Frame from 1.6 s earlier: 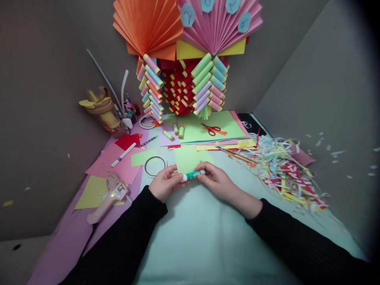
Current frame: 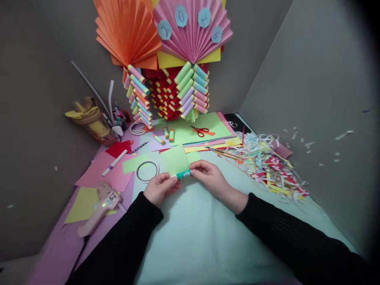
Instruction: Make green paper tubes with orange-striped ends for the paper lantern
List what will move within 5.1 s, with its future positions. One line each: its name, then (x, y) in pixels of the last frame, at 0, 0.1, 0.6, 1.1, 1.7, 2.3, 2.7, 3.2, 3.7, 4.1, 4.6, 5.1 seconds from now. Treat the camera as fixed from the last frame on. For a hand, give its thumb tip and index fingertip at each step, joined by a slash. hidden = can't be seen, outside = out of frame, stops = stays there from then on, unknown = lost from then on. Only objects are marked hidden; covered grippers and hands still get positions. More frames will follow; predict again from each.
green paper with orange-striped edges: (176, 162) (175, 161) (174, 163) (180, 168) (182, 169) (178, 169) (177, 166) (177, 164) (181, 166) (183, 170) (179, 170) (178, 169)
left hand: (180, 177)/(175, 181) (179, 177)/(174, 181) (172, 174)/(173, 178) (173, 172)/(173, 168) (177, 179)/(174, 171) (174, 175)/(172, 173) (174, 177)/(172, 175) (175, 176)/(173, 175) (176, 176)/(168, 174) (177, 177)/(172, 169) (177, 175)/(174, 173) (175, 175)/(174, 173)

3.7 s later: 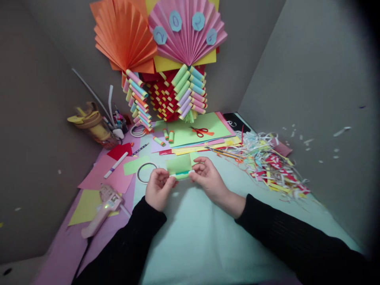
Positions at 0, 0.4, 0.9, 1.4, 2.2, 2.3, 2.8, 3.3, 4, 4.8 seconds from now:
green paper with orange-striped edges: (180, 166) (182, 170) (178, 171) (177, 170) (183, 176) (183, 176) (181, 176) (182, 175) (181, 173) (181, 172)
right hand: (190, 174)/(193, 164) (190, 174)/(192, 171) (188, 178)/(189, 172) (188, 177)/(188, 170) (189, 177)/(193, 174) (189, 176)/(193, 173) (189, 177)/(191, 173) (188, 176)/(190, 173) (189, 177)/(190, 169) (191, 173)/(193, 169)

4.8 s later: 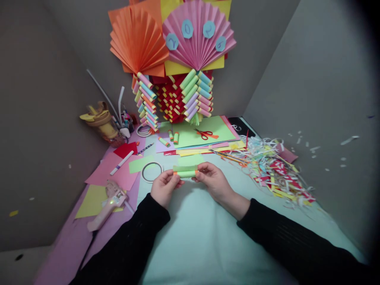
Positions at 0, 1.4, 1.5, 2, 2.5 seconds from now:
left hand: (181, 174)/(179, 172) (179, 176)/(175, 175) (179, 176)/(175, 175) stops
right hand: (196, 174)/(198, 170) (194, 180)/(198, 173) (194, 180)/(198, 173) (196, 181)/(199, 178) (197, 185)/(198, 182)

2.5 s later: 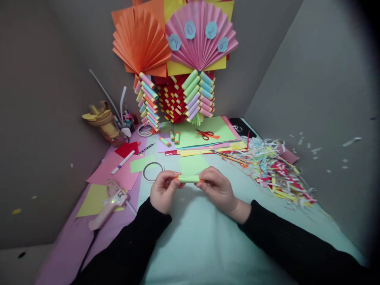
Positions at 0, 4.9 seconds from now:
green paper with orange-striped edges: (189, 179) (117, 173)
left hand: (178, 180)/(176, 178) (103, 185)/(101, 179)
right hand: (199, 185)/(199, 182) outside

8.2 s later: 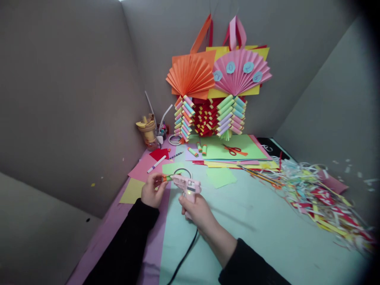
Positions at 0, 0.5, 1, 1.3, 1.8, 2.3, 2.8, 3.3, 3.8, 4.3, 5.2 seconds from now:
green paper with orange-striped edges: (169, 178) (169, 177) (168, 175) (166, 176) (129, 172) (158, 188) (239, 182) (237, 187) (238, 190) (239, 191) (240, 193)
pink hot glue gun: (188, 188) (194, 186) (195, 186) (191, 187) (169, 196) (147, 206) (140, 197) stops
left hand: (167, 182)/(162, 176) (164, 181)/(160, 175) (163, 180)/(158, 175) (162, 182)/(159, 176) (123, 180)/(109, 175) (149, 200)/(141, 186) (235, 188)/(225, 174) (232, 188)/(225, 181) (233, 192)/(226, 187) stops
right hand: (179, 197)/(181, 204) (184, 192)/(186, 200) (185, 192)/(187, 199) (183, 194)/(185, 196) (163, 226)/(162, 211) (145, 219)/(146, 209) (251, 197)/(247, 172) (243, 194)/(247, 188) (246, 196)/(250, 192) (247, 196)/(252, 191) (248, 198)/(256, 195)

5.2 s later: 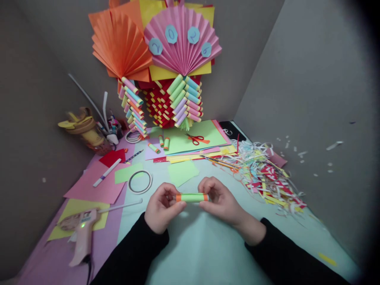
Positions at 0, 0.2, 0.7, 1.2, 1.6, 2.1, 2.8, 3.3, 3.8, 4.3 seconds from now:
green paper with orange-striped edges: (192, 198) (192, 199) (192, 198) (191, 196) (184, 194) (191, 202) (193, 209) stops
left hand: (185, 202)/(176, 196) (185, 202)/(176, 196) (184, 202)/(175, 198) (184, 200)/(175, 187) (179, 198)/(177, 192) (187, 207)/(186, 201) (187, 215)/(186, 208) stops
right hand: (200, 203)/(208, 196) (198, 205)/(207, 199) (199, 204)/(206, 196) (196, 202)/(199, 187) (211, 167)/(210, 154) (227, 127)/(235, 126) (222, 133)/(229, 129) (223, 132)/(232, 124) (233, 127)/(236, 121) (237, 131)/(239, 132)

